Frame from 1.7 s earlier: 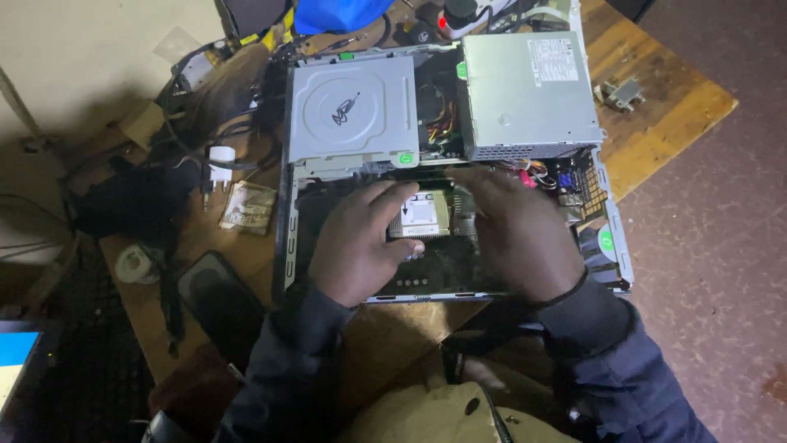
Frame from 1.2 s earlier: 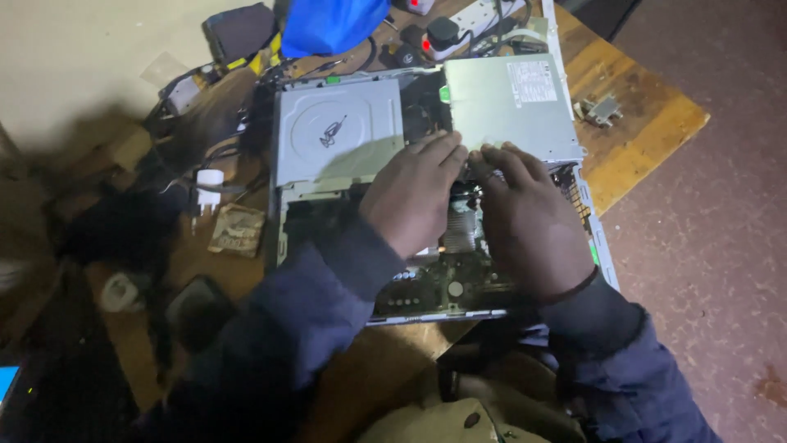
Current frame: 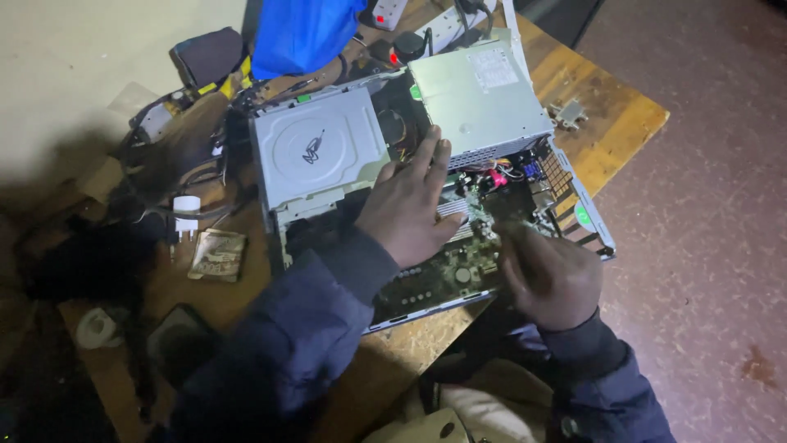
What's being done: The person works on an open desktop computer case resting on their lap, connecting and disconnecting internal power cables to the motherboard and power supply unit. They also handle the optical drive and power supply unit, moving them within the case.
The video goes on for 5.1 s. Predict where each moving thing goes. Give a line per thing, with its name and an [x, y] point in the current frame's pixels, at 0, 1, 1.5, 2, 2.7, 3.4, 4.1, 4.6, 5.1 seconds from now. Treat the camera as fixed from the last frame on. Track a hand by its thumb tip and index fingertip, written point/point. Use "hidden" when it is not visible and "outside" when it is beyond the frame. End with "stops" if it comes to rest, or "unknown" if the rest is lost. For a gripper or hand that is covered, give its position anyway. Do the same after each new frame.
left hand: [462, 216]/[447, 145] [405, 259]/[407, 221] [402, 255]/[398, 208] [323, 237]/[343, 221] [370, 256]/[362, 241] [373, 258]/[370, 250] [374, 257]/[369, 252] [378, 259]/[373, 260] [383, 261]/[374, 263]
right hand: [496, 256]/[504, 234] [508, 239]/[496, 236] [441, 257]/[422, 197] [442, 257]/[423, 195] [450, 237]/[431, 200] stops

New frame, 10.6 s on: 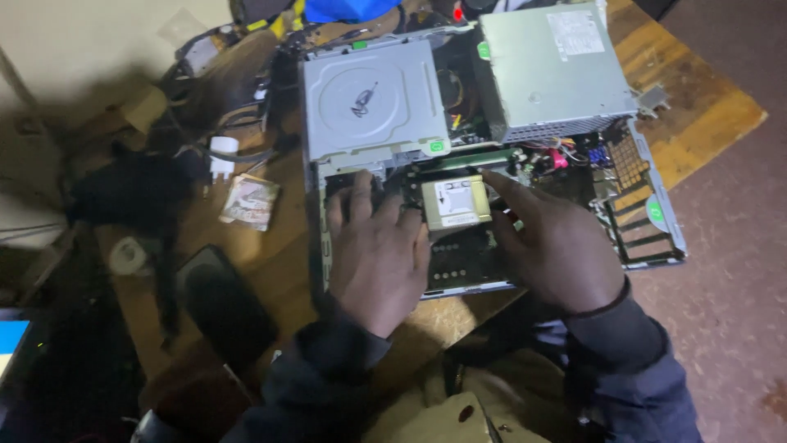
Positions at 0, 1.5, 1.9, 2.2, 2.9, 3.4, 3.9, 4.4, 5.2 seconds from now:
open desktop computer case: [481, 151] [470, 150] [474, 148] [470, 146] [478, 141] [463, 153] [464, 169] [461, 176] [462, 176]
grey metal power supply unit: [556, 69] [556, 69] [556, 69] [556, 69] [558, 65] [549, 79] [546, 110] [541, 122] [547, 107]
left hand: [423, 230]/[414, 238] [511, 214]/[507, 194] [502, 222]/[508, 196] [508, 217]/[502, 203] [510, 149]/[511, 160] [511, 39]/[475, 37] [507, 62]/[474, 61] [504, 71]/[478, 59] [480, 54]/[496, 43]
right hand: [501, 222]/[489, 170] [656, 237]/[658, 163] [655, 229]/[659, 162] [649, 252]/[645, 172] [552, 154]/[557, 101] [552, 144]/[553, 99] [524, 23]/[521, 53] [520, 28]/[530, 58] [535, 77]/[536, 41]

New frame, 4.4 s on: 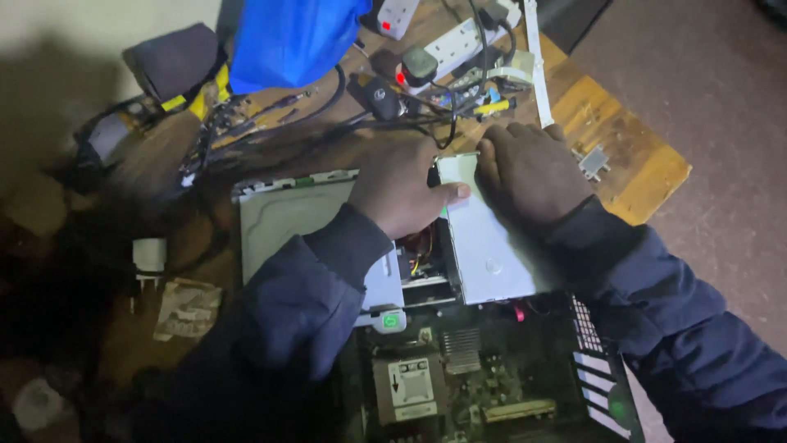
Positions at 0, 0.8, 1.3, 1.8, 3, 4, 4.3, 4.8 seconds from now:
grey metal power supply unit: [504, 225] [510, 221] [522, 219] [524, 220] [627, 193] [571, 197] [549, 203] [543, 206]
bundle of red, yellow and black power cables: [418, 252] [418, 252] [418, 252] [418, 252] [418, 252] [488, 269] [490, 262] [490, 272]
left hand: [464, 187]/[434, 165] [436, 163]/[451, 144] [446, 182]/[456, 140] [450, 175]/[458, 138] [441, 188]/[450, 146] [457, 253]/[465, 268] [443, 253]/[437, 267] [457, 252]/[454, 263]
right hand: [477, 143]/[488, 160] [498, 212]/[496, 162] [455, 280]/[448, 218] [486, 304]/[463, 242] [619, 273]/[693, 213] [548, 282]/[615, 220] [532, 288]/[582, 221] [531, 290]/[565, 226]

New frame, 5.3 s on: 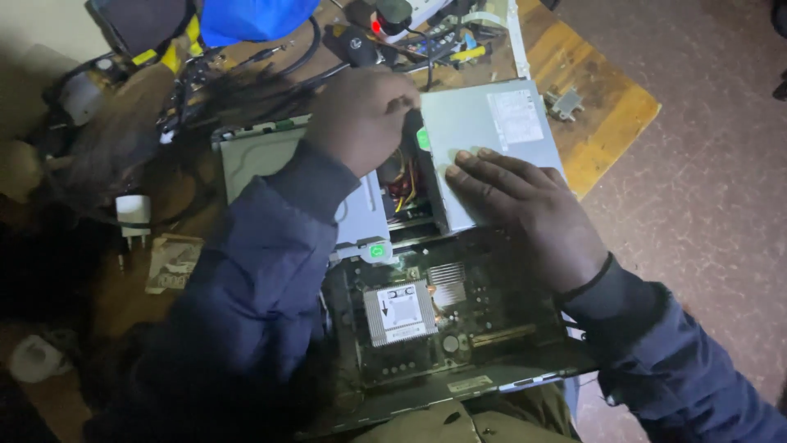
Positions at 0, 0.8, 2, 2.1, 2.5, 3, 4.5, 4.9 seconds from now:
grey metal power supply unit: [492, 153] [493, 152] [566, 112] stops
bundle of red, yellow and black power cables: [403, 185] [403, 185] [464, 186] [463, 183] [465, 184] [441, 164] [454, 175] [451, 174]
left hand: [396, 97]/[412, 109] [419, 103]/[425, 79] [421, 197]/[421, 215] [415, 194]/[415, 215] [418, 192]/[424, 214] [394, 174]/[407, 192] [400, 210]/[415, 219] [422, 208]/[418, 222]
right hand: [463, 243]/[451, 170] [466, 219]/[433, 183] [561, 200]/[581, 140] stops

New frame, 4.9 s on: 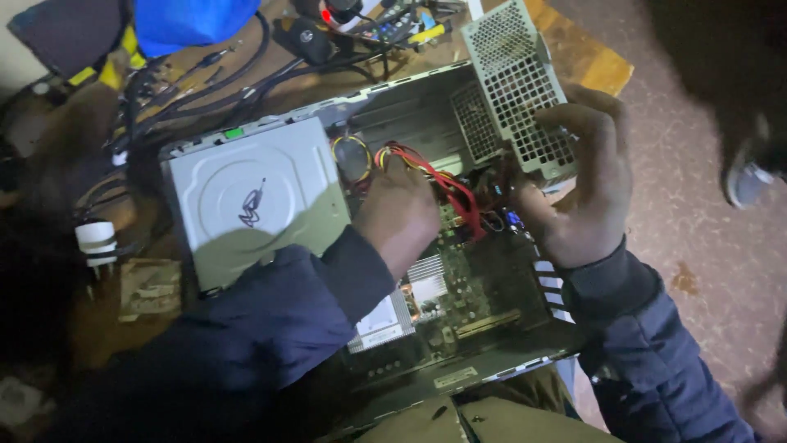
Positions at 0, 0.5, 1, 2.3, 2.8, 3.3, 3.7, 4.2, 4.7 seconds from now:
grey metal power supply unit: [523, 92] [523, 96] [523, 97] [523, 92] [517, 95] [511, 95] [482, 110] [468, 139] [458, 139]
bundle of red, yellow and black power cables: [421, 166] [419, 165] [421, 164] [452, 179] [454, 177] [462, 189] [373, 192] [367, 206] [367, 206]
left hand: [397, 204]/[394, 218] [371, 192]/[384, 207] [364, 193]/[381, 205] [411, 164]/[416, 184] [418, 163]/[436, 170] [420, 163]/[450, 146] [396, 132]/[393, 129] [408, 92]/[411, 68] [383, 96]/[387, 81]
right hand: [529, 184]/[544, 122] [532, 184]/[546, 124] [528, 183]/[545, 122] [533, 183]/[543, 124] [524, 181]/[536, 126] [514, 180]/[526, 130] [477, 205]/[476, 156] [447, 203]/[435, 175] [368, 157]/[408, 192]

